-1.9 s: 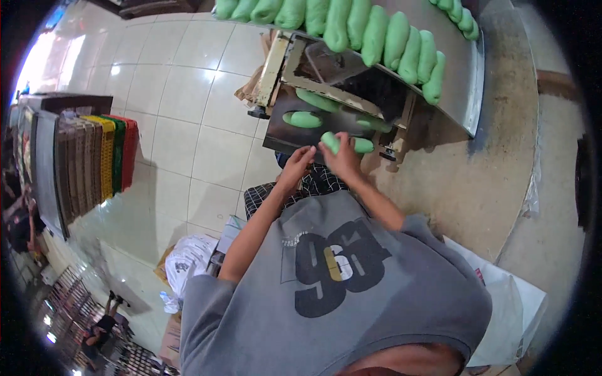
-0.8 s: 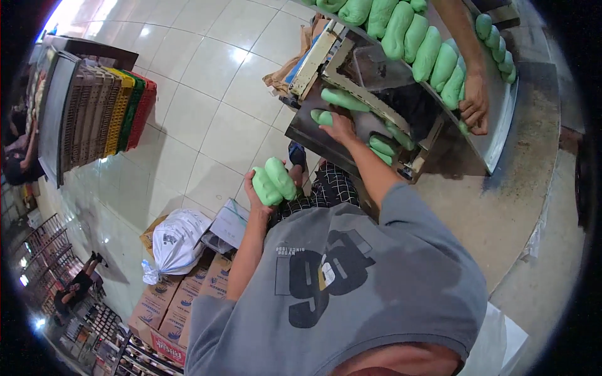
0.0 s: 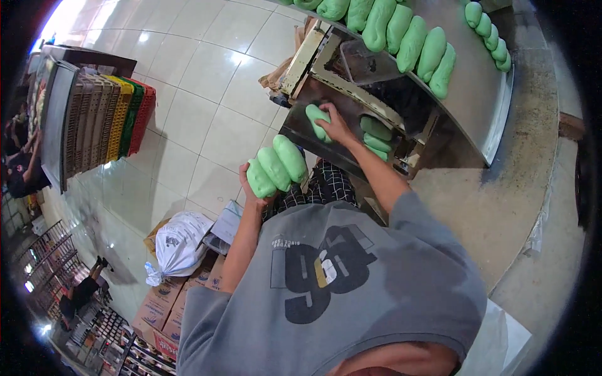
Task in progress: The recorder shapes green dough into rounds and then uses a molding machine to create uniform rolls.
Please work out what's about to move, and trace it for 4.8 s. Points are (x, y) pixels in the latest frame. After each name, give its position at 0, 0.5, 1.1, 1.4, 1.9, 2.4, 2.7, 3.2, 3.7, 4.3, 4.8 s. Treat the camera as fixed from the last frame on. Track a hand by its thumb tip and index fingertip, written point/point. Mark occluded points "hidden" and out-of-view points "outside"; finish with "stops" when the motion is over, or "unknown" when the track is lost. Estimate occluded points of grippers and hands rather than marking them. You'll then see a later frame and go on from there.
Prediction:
green dough roll: (259, 179) (270, 172) (325, 130) (470, 30) (470, 30) (470, 30) (470, 30) (470, 30) (470, 30) hidden hidden
green dough roll: (274, 168) (285, 168) (347, 138) (482, 46) (482, 46) (482, 46) (482, 46) (482, 46) (482, 46) hidden hidden
green dough roll: (290, 158) (304, 165) (368, 147) (490, 60) (490, 60) (490, 60) (490, 60) (490, 60) (490, 60) hidden hidden
green dough roll: (318, 122) (329, 162) (391, 161) (498, 74) (498, 74) (498, 74) (498, 74) (498, 74) (498, 74) hidden hidden
green dough roll: (376, 153) (364, 152) (415, 173) (517, 108) (504, 84) (504, 84) (504, 84) (504, 84) (504, 84) hidden hidden
green dough roll: hidden hidden hidden (419, 172) (370, 146) (323, 165) (280, 172) (270, 177) (268, 174) (277, 173) (275, 169)
green dough roll: hidden hidden hidden (322, 122) (322, 122) (322, 122) (315, 124) (288, 166) (284, 166) (293, 169) (290, 167)
green dough roll: hidden hidden hidden hidden hidden (327, 108) (327, 108) (327, 108) (296, 162) (313, 168) (310, 168)
green dough roll: hidden hidden hidden hidden hidden (373, 156) (373, 156) (373, 156) (373, 156) (358, 153) (331, 169)
green dough roll: hidden hidden hidden hidden hidden (376, 140) (376, 140) (376, 140) (376, 140) (368, 149) (363, 156)
left hand: (244, 163)/(266, 155) (263, 148)/(284, 142) (346, 93)/(375, 100) outside (324, 166)/(318, 167) (321, 139)/(332, 150) (273, 148)/(285, 160) (259, 157)/(284, 146) (250, 157)/(280, 148) (270, 148)/(298, 150) (269, 144)/(293, 144)
right hand: (318, 121)/(319, 107) (358, 133)/(364, 122) (434, 167)/(427, 144) (541, 113)/(535, 109) (356, 152)/(366, 134) (333, 152)/(337, 139) (320, 118)/(326, 99) (294, 142)/(296, 134) (299, 151)/(302, 141) (358, 157)/(364, 145) (364, 145)/(369, 134)

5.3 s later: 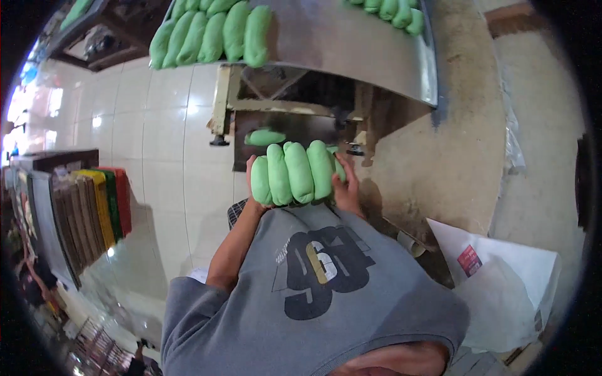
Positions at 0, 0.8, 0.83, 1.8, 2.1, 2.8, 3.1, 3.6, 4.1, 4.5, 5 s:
green dough roll: (262, 180) (349, 12) (349, 12) (349, 12) (349, 12) (349, 12) (349, 12) (349, 12) (349, 12) hidden hidden
green dough roll: (278, 175) (369, 18) (369, 18) (369, 18) (369, 18) (369, 18) (369, 18) (369, 18) (369, 18) hidden hidden
green dough roll: (299, 172) (386, 28) (386, 28) (386, 28) (386, 28) (386, 28) (386, 28) (386, 28) (386, 28) hidden hidden
green dough roll: (321, 170) (401, 37) (401, 37) (401, 37) (401, 37) (401, 37) (401, 37) (401, 37) (401, 37) hidden hidden
green dough roll: (338, 169) (415, 48) (415, 48) (415, 48) (415, 48) (415, 48) (415, 48) (415, 48) (415, 48) hidden hidden
green dough roll: hidden (312, 151) (316, 156) (242, 201) (242, 200) (235, 214) (230, 224) (229, 213) (234, 192) (327, 46) (341, 37)
green dough roll: (265, 137) (265, 137) (265, 137) (256, 134) (246, 186) (241, 204) (236, 212) (237, 205) (246, 185) (363, 48) (363, 42)
green dough roll: hidden (263, 134) (263, 134) (263, 134) (263, 134) (258, 192) (250, 200) (253, 198) (262, 184) (387, 62) (379, 51)
green dough roll: hidden hidden hidden hidden (218, 154) (218, 154) (241, 150) (251, 191) (289, 174) (424, 73) (396, 58)
green dough roll: hidden hidden hidden hidden (321, 156) (321, 156) (321, 156) (321, 156) (312, 158) (443, 76) (410, 70)
green dough roll: hidden hidden hidden hidden hidden hidden hidden hidden hidden (352, 165) (322, 155)
left hand: (250, 155)/(274, 153) (264, 134)/(266, 137) (265, 152)/(264, 155) (217, 191)/(234, 179) (219, 189)/(239, 174) (212, 205)/(227, 189) (207, 216)/(221, 199) (210, 197)/(231, 178) (218, 176)/(245, 156) outside/(346, 10) (257, 159)/(259, 163)
right hand: (326, 170)/(339, 151) (315, 148)/(315, 132) (318, 150)/(317, 133) (256, 145)/(258, 125) (250, 172)/(251, 160) (249, 179)/(249, 165) (259, 153)/(257, 133) (279, 165)/(273, 154) (304, 156)/(314, 136) (439, 80)/(456, 65) (318, 159)/(317, 139)

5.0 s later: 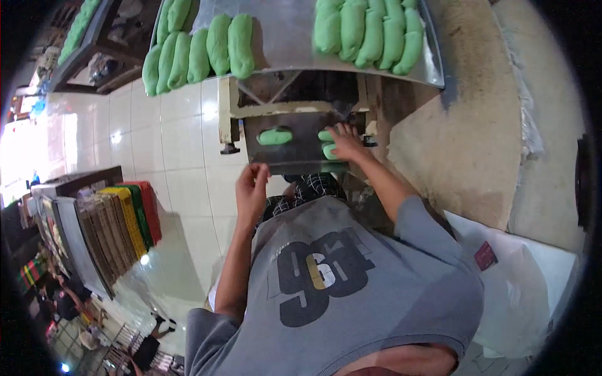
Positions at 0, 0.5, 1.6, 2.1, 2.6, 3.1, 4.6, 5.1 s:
green dough roll: (331, 151) (277, 179) (238, 225) (250, 211) (259, 200) (241, 212) hidden hidden
green dough roll: (326, 135) (326, 135) (256, 212) (269, 204) (277, 196) (254, 210) hidden hidden
green dough roll: (275, 137) (275, 137) (271, 140) (282, 194) (290, 187) (269, 203) hidden hidden
green dough roll: hidden hidden (334, 138) (327, 146) (303, 181) (288, 192) hidden hidden
green dough roll: hidden hidden hidden hidden (328, 156) (324, 139) hidden hidden
green dough roll: hidden hidden hidden (262, 138) (262, 138) (262, 138) (269, 126) (252, 205)
left hand: (262, 166)/(266, 169) (269, 167)/(286, 166) (226, 214)/(245, 197) (240, 193)/(262, 179) (246, 183)/(270, 175) (230, 195)/(244, 193) (261, 194)/(264, 194) (233, 196)/(251, 192)
right hand: (331, 154)/(328, 134) (296, 166)/(295, 157) (274, 149)/(268, 127) (314, 153)/(310, 135) (303, 178)/(301, 162) (321, 147)/(325, 128) (272, 134)/(281, 117) (271, 143)/(272, 124)

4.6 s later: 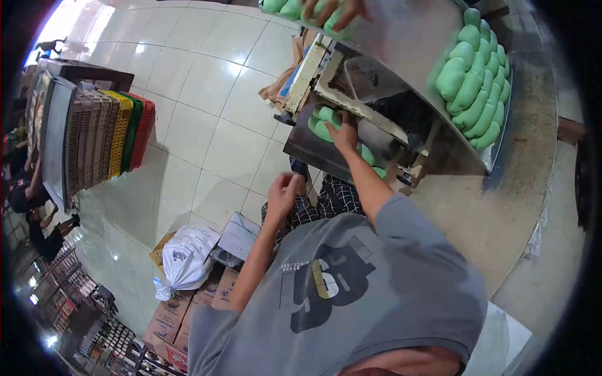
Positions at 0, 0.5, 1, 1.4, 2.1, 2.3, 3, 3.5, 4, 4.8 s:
green dough roll: (327, 117) (282, 185) (285, 190) (292, 189) (284, 191) (266, 200) (261, 183) outside hidden hidden
green dough roll: (320, 130) (319, 126) (299, 181) (307, 182) (297, 184) (279, 191) (277, 174) outside hidden hidden
green dough roll: (365, 154) (365, 154) (365, 154) (322, 174) (313, 180) (295, 183) (297, 167) outside hidden hidden
green dough roll: (378, 172) (378, 172) (378, 172) (378, 172) (331, 178) (312, 179) (324, 167) outside hidden hidden
green dough roll: hidden hidden hidden (372, 175) (372, 175) (372, 175) (347, 157) outside hidden hidden
green dough roll: hidden hidden hidden hidden hidden hidden hidden (390, 160) (353, 146) (310, 190)
green dough roll: hidden hidden hidden hidden hidden hidden (382, 179) (382, 179) (382, 179) (342, 180)
left hand: (296, 178)/(295, 179) (261, 166)/(283, 170) (272, 166)/(302, 165) (277, 165)/(304, 166) (271, 166)/(293, 165) (253, 178)/(276, 171) (241, 146)/(273, 140) outside (308, 181)/(308, 182) (295, 164)/(320, 171)
right hand: (324, 125)/(339, 114) (318, 133)/(328, 115) (337, 157)/(339, 147) (319, 173)/(327, 154) (343, 165)/(324, 161) (327, 158)/(310, 160) (343, 173)/(350, 137) (415, 80)/(425, 78) (344, 156)/(354, 137) (335, 176)/(342, 161)

